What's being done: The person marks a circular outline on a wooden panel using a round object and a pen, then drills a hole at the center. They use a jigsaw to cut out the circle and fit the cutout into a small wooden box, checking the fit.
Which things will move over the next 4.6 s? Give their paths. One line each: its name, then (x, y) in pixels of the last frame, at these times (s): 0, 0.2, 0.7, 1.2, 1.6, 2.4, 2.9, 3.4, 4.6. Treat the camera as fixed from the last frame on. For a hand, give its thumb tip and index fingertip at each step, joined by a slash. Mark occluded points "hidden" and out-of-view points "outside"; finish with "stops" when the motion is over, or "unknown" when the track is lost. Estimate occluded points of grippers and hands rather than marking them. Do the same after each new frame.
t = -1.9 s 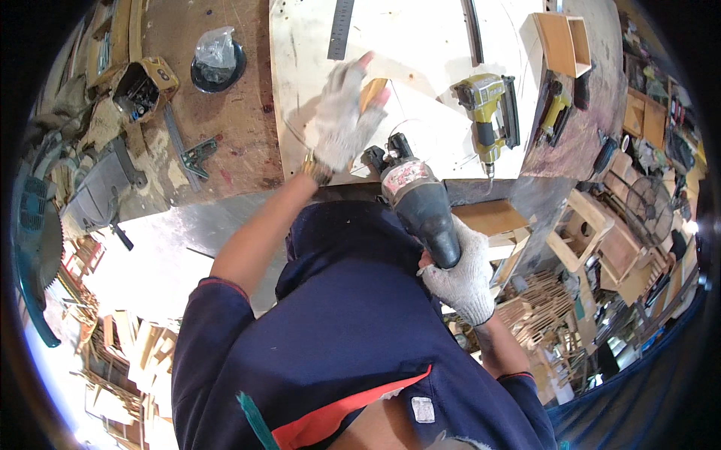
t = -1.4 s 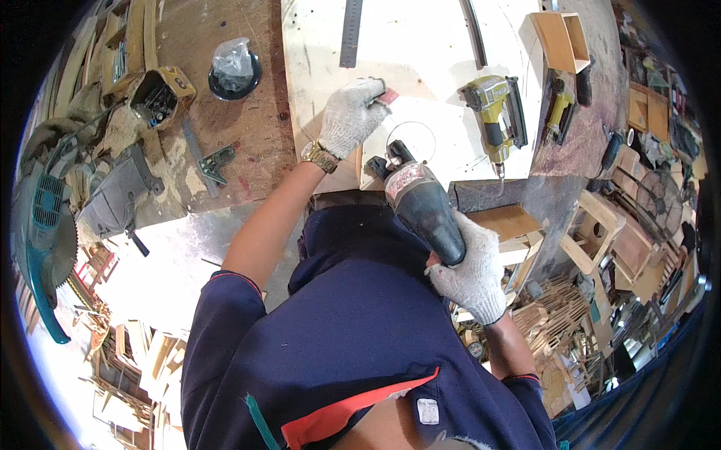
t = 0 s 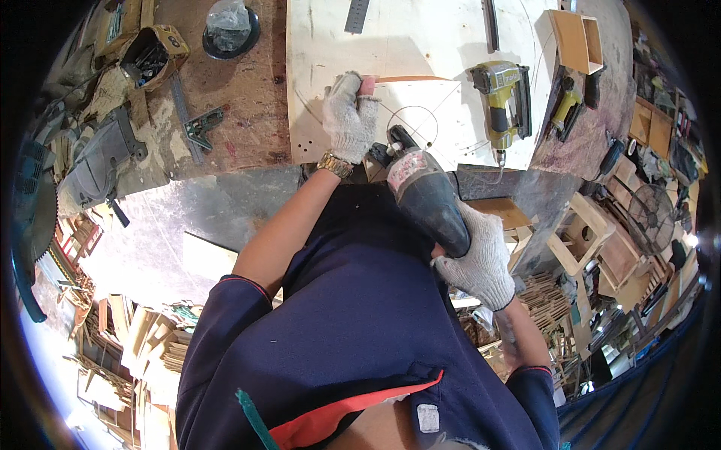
electric jigsaw: (422, 189) (420, 188) (422, 189) (418, 187) (413, 185) (403, 176) (403, 170) (405, 168) (415, 154)
wooden box with marked circular hole: (413, 119) (413, 119) (415, 120) (413, 120) (413, 120) (399, 105) (390, 98) (395, 99) (382, 98)
left hand: (371, 78)/(363, 93) (371, 79)/(364, 92) (371, 82)/(370, 89) (362, 80)/(373, 85) (365, 85)/(373, 87) (335, 96)/(344, 85) (326, 142)/(335, 78) (302, 114)/(414, 81) (392, 49)/(366, 45)
right hand: (441, 247)/(443, 210) (436, 249)/(439, 217) (432, 249)/(440, 215) (423, 252)/(432, 222) (416, 251)/(425, 223) (407, 245)/(420, 213) (414, 239)/(426, 194) (415, 232)/(424, 193) (457, 211)/(451, 174)

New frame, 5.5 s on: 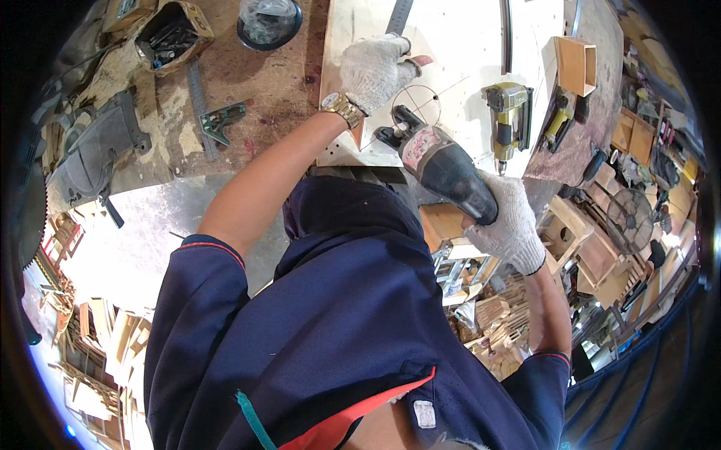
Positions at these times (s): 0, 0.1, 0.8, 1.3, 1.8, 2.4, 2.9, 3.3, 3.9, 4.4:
electric jigsaw: (439, 163) (437, 161) (432, 162) (428, 162) (428, 159) (453, 177) (452, 177) (452, 178) (445, 178) (436, 177)
wooden box with marked circular hole: (410, 108) (410, 105) (413, 104) (413, 103) (413, 102) (430, 112) stops
left hand: (429, 67)/(400, 62) (429, 64)/(400, 57) (407, 42)/(393, 42) (391, 42)/(396, 34) (381, 46)/(388, 39) (390, 69)/(384, 60) (452, 95)/(467, 75) (456, 89)/(460, 63) (455, 89)/(460, 67) (456, 80)/(461, 69)
right hand: (472, 219)/(466, 181) (467, 218)/(464, 178) (449, 221)/(456, 187) (441, 224)/(446, 192) (439, 218)/(441, 188) (470, 230)/(473, 192) (473, 227)/(472, 192) (471, 230)/(474, 195) (462, 235)/(461, 203) (445, 245)/(450, 210)

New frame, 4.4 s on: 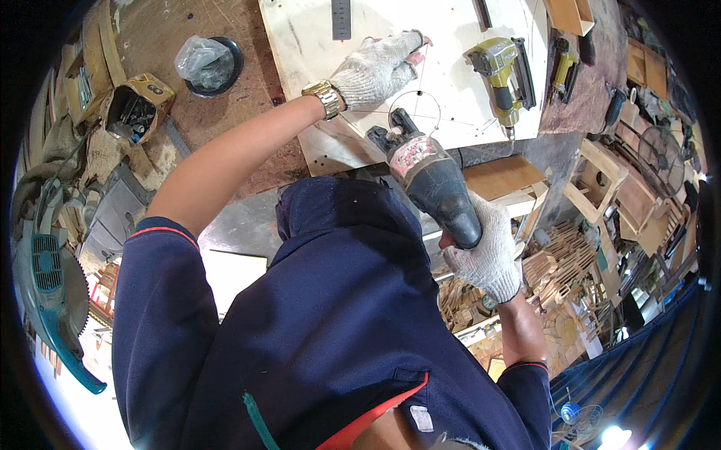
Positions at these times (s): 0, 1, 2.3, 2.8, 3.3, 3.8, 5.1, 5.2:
electric jigsaw: (426, 174) (413, 169) (414, 160) (419, 160) (413, 157) (403, 158) (353, 161) (349, 159)
wooden box with marked circular hole: (411, 106) (403, 97) (388, 84) (393, 83) (394, 84) (393, 85) (379, 97) (377, 97)
left hand: (425, 59)/(430, 43) (388, 44)/(396, 31) (326, 67)/(327, 51) (337, 39)/(349, 24) (332, 41)/(336, 21) (328, 42)/(333, 24) (305, 46)/(303, 34) (303, 45)/(302, 34)
right hand: (445, 246)/(448, 206) (420, 244)/(433, 199) (441, 232)/(446, 182) (448, 233)/(448, 182) (440, 229)/(438, 195) (413, 238)/(425, 188) (329, 258)/(362, 204) (322, 259)/(359, 204)

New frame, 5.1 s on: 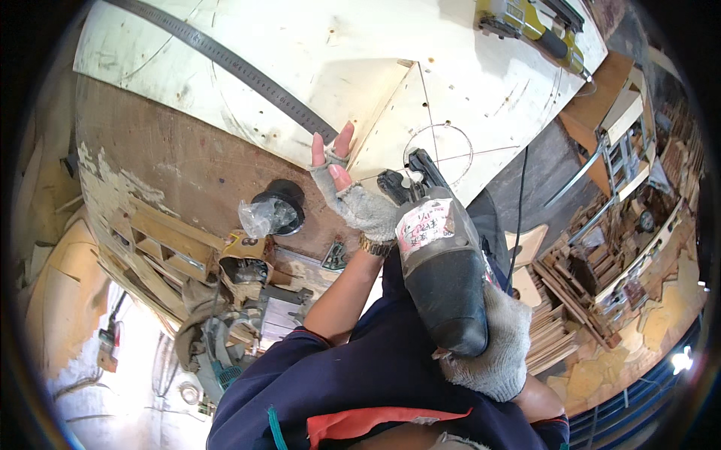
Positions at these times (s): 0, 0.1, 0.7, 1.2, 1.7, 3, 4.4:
wooden box with marked circular hole: (430, 146) (428, 146) (426, 147) (426, 144) (422, 139) (351, 313) (366, 9)
black round insert with plastic wrap: (274, 209) (274, 209) (274, 209) (274, 209) (274, 209) (274, 209) (248, 190)
left hand: (325, 163)/(317, 135) (323, 164)/(316, 135) (322, 166)/(319, 136) (322, 167)/(320, 136) (325, 161)/(321, 130) (409, 312)/(341, 363) (296, 182)/(283, 183)
right hand: (439, 349)/(458, 290) (433, 354)/(455, 290) (415, 355)/(442, 296) (411, 346)/(447, 290) (437, 325)/(460, 272) unknown

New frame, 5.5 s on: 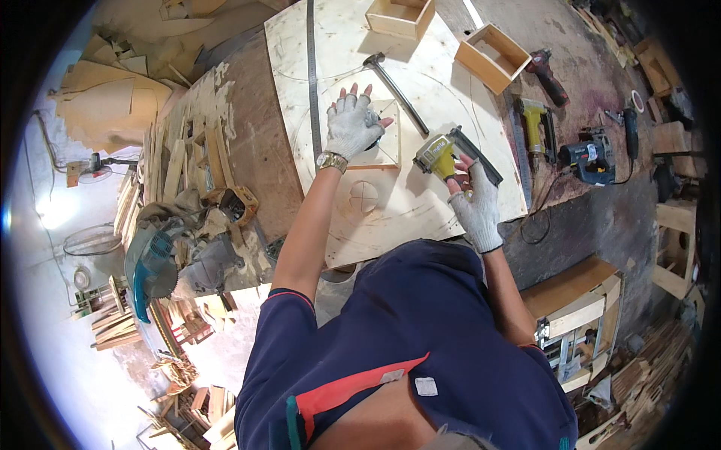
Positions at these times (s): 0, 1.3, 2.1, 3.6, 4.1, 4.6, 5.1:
wooden box with marked circular hole: (373, 137) (367, 143) (362, 144) (363, 213) (379, 191) (415, 184) (386, 122)
black round insert with plastic wrap: (367, 121) (365, 125) (360, 139) (353, 212) (320, 196) (343, 194) (305, 205)
left hand: (387, 124)/(365, 87) (383, 110)/(371, 86) (348, 140)/(332, 137) (360, 237)/(329, 223) (381, 220)/(327, 194) (367, 202)/(323, 186) (309, 202)/(310, 190)
right hand: (450, 184)/(461, 157) (425, 191)/(432, 176) (381, 150)/(392, 130) (362, 228)/(372, 191) (380, 209)/(386, 204) (429, 162)/(425, 168) (408, 97)/(391, 101)

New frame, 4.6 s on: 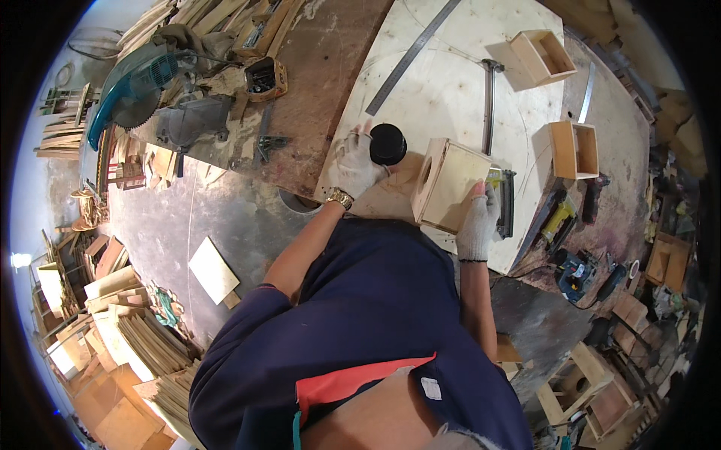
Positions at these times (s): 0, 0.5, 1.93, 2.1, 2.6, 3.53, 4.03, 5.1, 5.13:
wooden box with marked circular hole: (453, 186) (464, 118) (343, 164) (304, 173) (287, 171) (499, 169) (558, 219) (413, 136) (411, 136)
black round insert with plastic wrap: (386, 144) (342, 126) (307, 94) stops
small open wooden box: (575, 150) (575, 150) (579, 153) (575, 153) (445, 95) (392, 132) (425, 128) hidden hidden
left hand: (394, 165)/(369, 122) (343, 125)/(350, 115) (315, 188)/(308, 184) (282, 206)/(273, 202) (268, 201)/(269, 200) (426, 170)/(403, 132) (393, 129)/(393, 119) (386, 193)/(349, 139) (386, 194)/(353, 140)
right hand: (483, 181)/(473, 182) (507, 121)/(488, 109) (548, 153)/(571, 152) (561, 165)/(574, 160) (447, 134)/(447, 128) (483, 209)/(486, 199) (539, 252)/(538, 241) (449, 186)/(450, 157) (444, 188)/(444, 159)

